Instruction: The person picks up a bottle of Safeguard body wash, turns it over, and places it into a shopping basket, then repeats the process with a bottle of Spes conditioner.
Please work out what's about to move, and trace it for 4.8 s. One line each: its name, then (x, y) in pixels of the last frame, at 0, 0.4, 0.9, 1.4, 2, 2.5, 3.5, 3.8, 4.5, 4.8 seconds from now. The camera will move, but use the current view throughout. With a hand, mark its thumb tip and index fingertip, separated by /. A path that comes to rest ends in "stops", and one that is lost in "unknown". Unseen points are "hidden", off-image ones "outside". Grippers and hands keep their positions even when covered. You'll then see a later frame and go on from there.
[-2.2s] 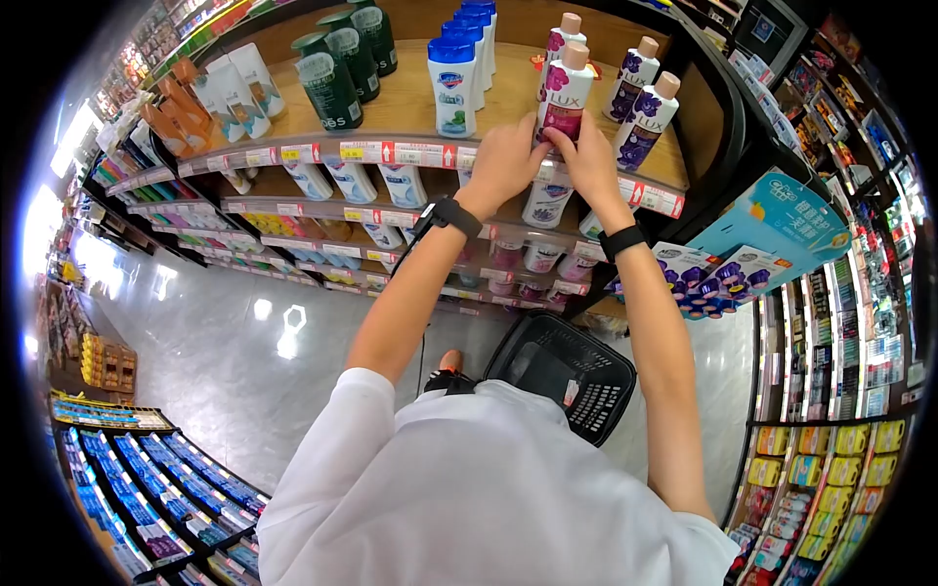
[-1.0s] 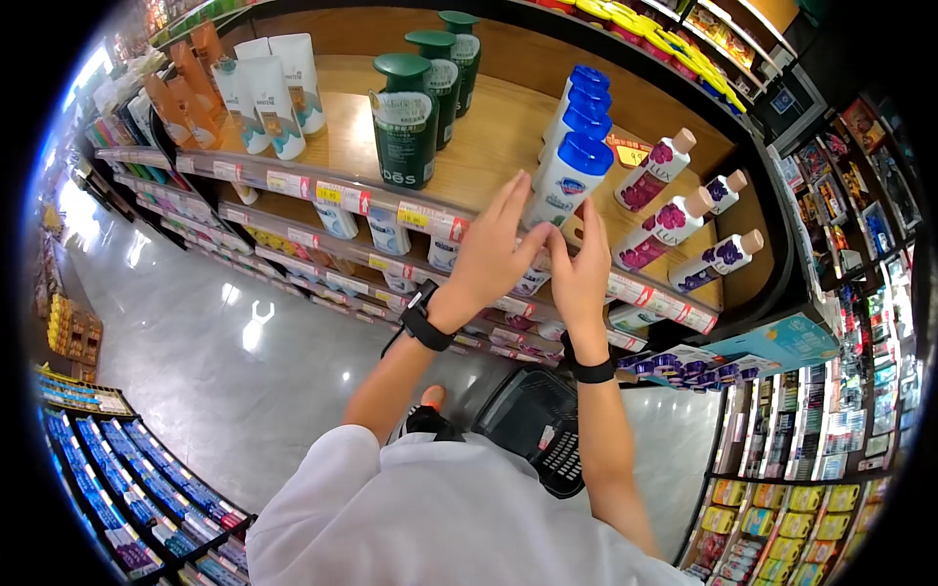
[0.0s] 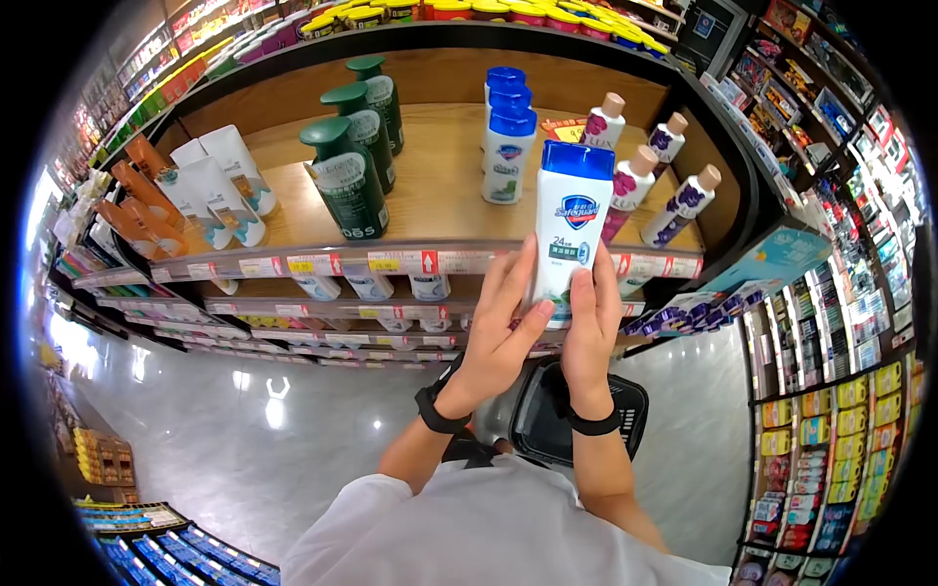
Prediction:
white Safeguard body wash bottle with blue cap: (570, 234) (638, 352) (639, 426) (600, 412) (536, 360) (559, 377) (577, 466) (563, 458) (561, 450) (559, 470)
left hand: (545, 304)/(526, 234) (606, 420)/(592, 349) (611, 493)/(591, 432) (564, 485)/(550, 419) (519, 458)/(486, 369) (511, 443)/(512, 417) (542, 529)/(529, 525) (535, 523)/(523, 509) (555, 515)/(535, 480) (547, 521)/(554, 475)
right hand: (579, 268)/(586, 228) (661, 390)/(646, 334) (671, 437)/(640, 405) (638, 434)/(601, 390) (582, 379)/(537, 325) (615, 384)/(548, 300) (658, 440)/(588, 356) (631, 404)/(608, 337) (610, 379)/(545, 372) (616, 419)/(558, 406)

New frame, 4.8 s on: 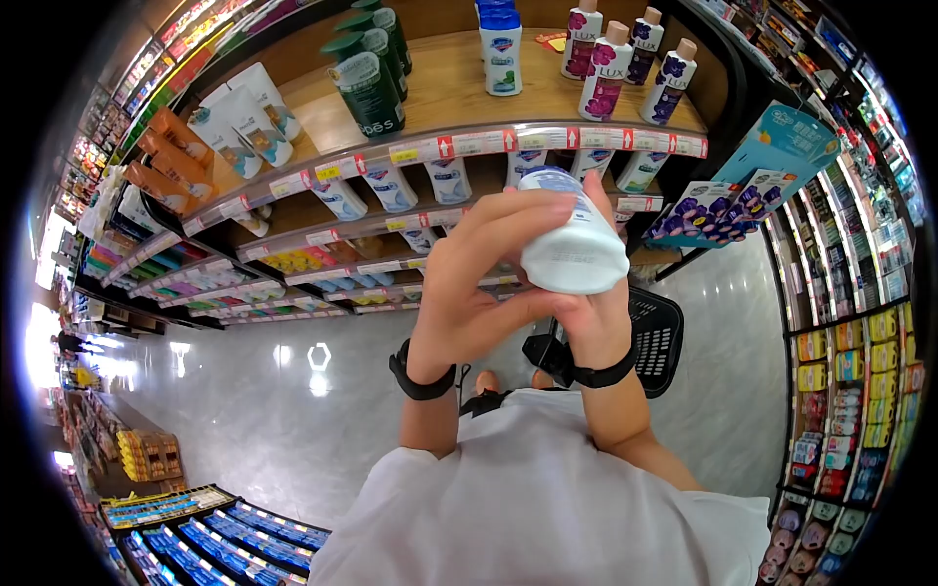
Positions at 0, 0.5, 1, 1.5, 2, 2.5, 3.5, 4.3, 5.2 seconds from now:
white Safeguard body wash bottle with blue cap: (570, 234) (575, 241) (560, 231) (545, 226) (551, 232) (549, 241) (536, 243) (532, 251) (548, 248)
left hand: (569, 305)/(556, 203) (583, 303)/(578, 199) (574, 271)/(546, 169) (559, 255)/(532, 167) (539, 245)/(529, 172) (558, 269)/(519, 180) (533, 259)/(510, 183) (527, 264)/(507, 193) (571, 314)/(530, 194)
right hand: (615, 180)/(558, 177) (609, 186)/(562, 181) (590, 183)/(559, 159) (579, 176)/(540, 156) (575, 180)/(541, 159) (565, 191)/(531, 170) (563, 189)/(521, 168) (554, 197)/(521, 172) (570, 194)/(530, 173)

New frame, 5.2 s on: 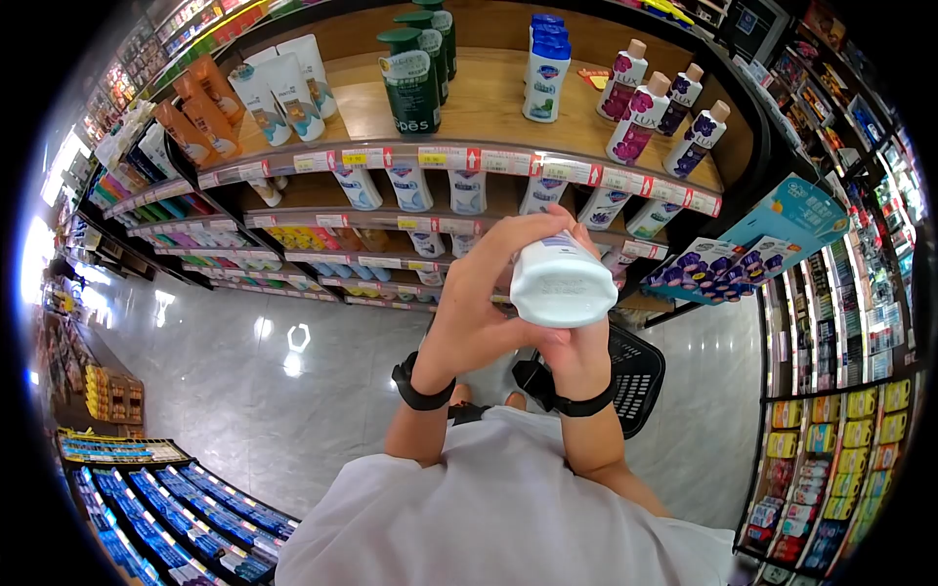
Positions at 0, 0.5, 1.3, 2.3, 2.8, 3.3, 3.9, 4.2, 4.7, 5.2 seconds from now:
white Safeguard body wash bottle with blue cap: (561, 275) (562, 272) (556, 271) (551, 273) (542, 276) (541, 268) (529, 268) (540, 267) stops
left hand: (573, 339)/(556, 222) (560, 287)/(558, 216) (546, 290)/(548, 218) (546, 289)/(547, 221) (552, 331)/(539, 222) (533, 285)/(533, 216) (540, 326)/(524, 212) (539, 302)/(525, 217) (528, 289)/(532, 216) (537, 298)/(536, 219)
right hand: (590, 229)/(555, 202) (590, 227)/(561, 201) (584, 224)/(551, 200) (578, 227)/(550, 202) (571, 227)/(542, 200) (567, 223)/(538, 203) unknown

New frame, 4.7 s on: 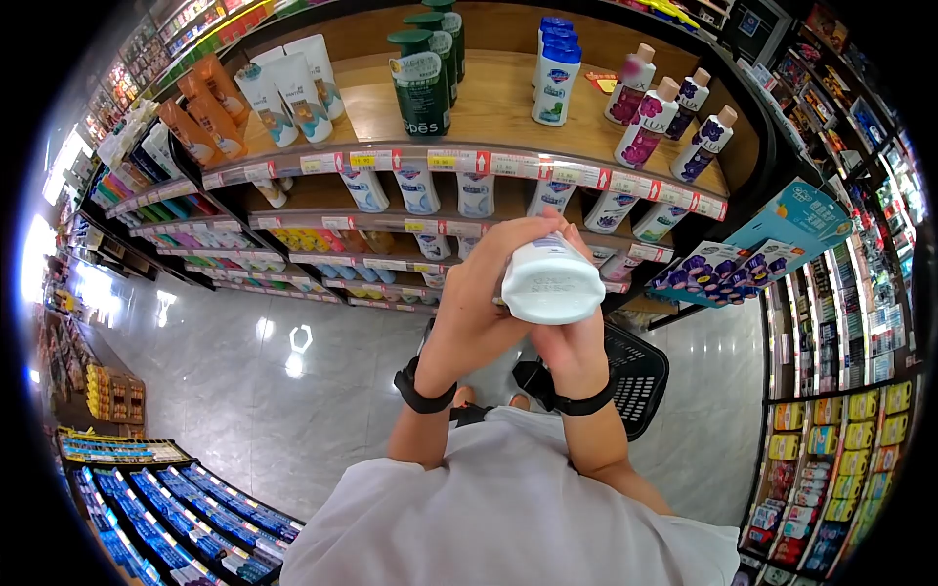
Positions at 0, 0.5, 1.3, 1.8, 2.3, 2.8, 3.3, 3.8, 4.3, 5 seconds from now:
white Safeguard body wash bottle with blue cap: (553, 275) (556, 278) (563, 290) (571, 288) (566, 292) (565, 292) (568, 292) (566, 296) stops
left hand: (544, 295)/(552, 222) (554, 303)/(556, 225) (573, 335)/(568, 239) (559, 305)/(579, 237) (577, 361)/(571, 248) (572, 334)/(564, 246) (562, 313)/(565, 247) (580, 339)/(570, 253) (571, 321)/(576, 255) (582, 375)/(577, 256)
right hand: (578, 231)/(549, 206) (580, 231)/(552, 206) (593, 243)/(564, 215) (597, 244)/(569, 219) (594, 244)/(564, 219) (592, 244)/(559, 218) (587, 236)/(559, 218) (594, 239)/(564, 216) (593, 242)/(568, 217) unknown

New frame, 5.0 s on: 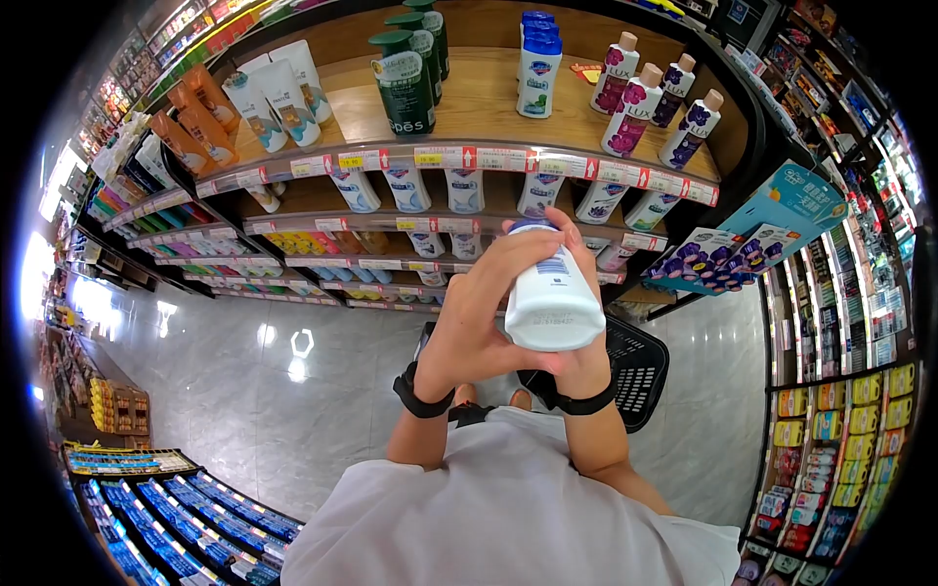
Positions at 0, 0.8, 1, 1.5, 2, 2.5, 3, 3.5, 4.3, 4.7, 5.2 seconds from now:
left hand: (567, 363)/(555, 243) (558, 313)/(550, 246) (563, 330)/(555, 247) (551, 305)/(549, 240) (565, 338)/(554, 245) (553, 306)/(552, 245) (562, 318)/(555, 240) (549, 305)/(552, 243) (551, 307)/(554, 247) (562, 321)/(561, 248) (547, 307)/(562, 249)

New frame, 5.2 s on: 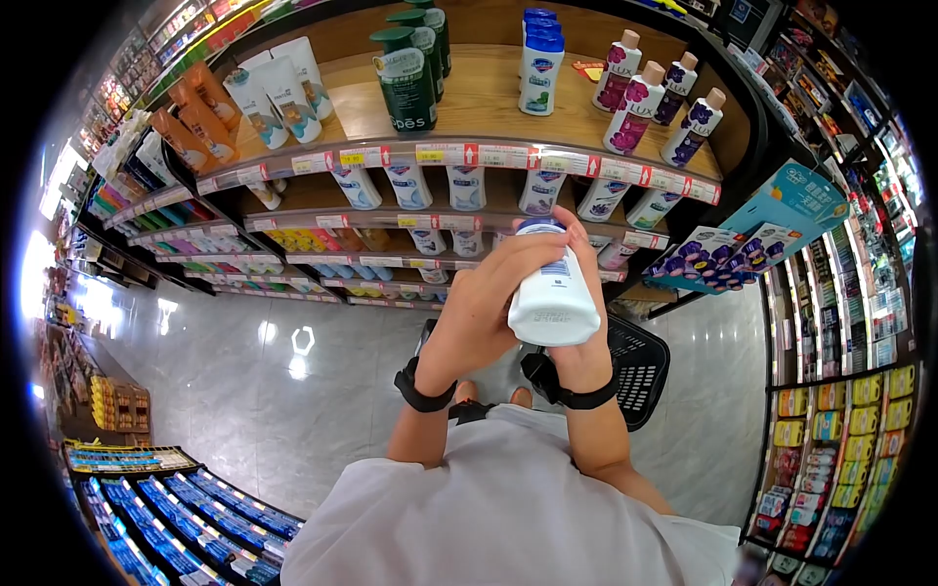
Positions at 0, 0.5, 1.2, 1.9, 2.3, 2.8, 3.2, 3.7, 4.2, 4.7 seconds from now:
white Safeguard body wash bottle with blue cap: (553, 284) (549, 286) (556, 280) (553, 276) (557, 244) (557, 210) (533, 209) (523, 233) (499, 257) (515, 365)
left hand: (549, 304)/(564, 245) (562, 321)/(567, 248) (560, 322)/(569, 242) (558, 304)/(561, 240) (547, 292)/(511, 222) (538, 285)/(535, 228) (530, 289)/(523, 231) (511, 312)/(515, 245) (486, 304)/(494, 255) (495, 384)/(509, 365)
right hand: (580, 227)/(555, 207) (579, 225)/(558, 204) (573, 221)/(553, 200) (570, 222)/(549, 205) (609, 209)/(626, 182) (598, 185)/(617, 129) (512, 231)/(520, 176) (497, 225)/(511, 171) (484, 268)/(485, 214) (520, 377)/(533, 349)

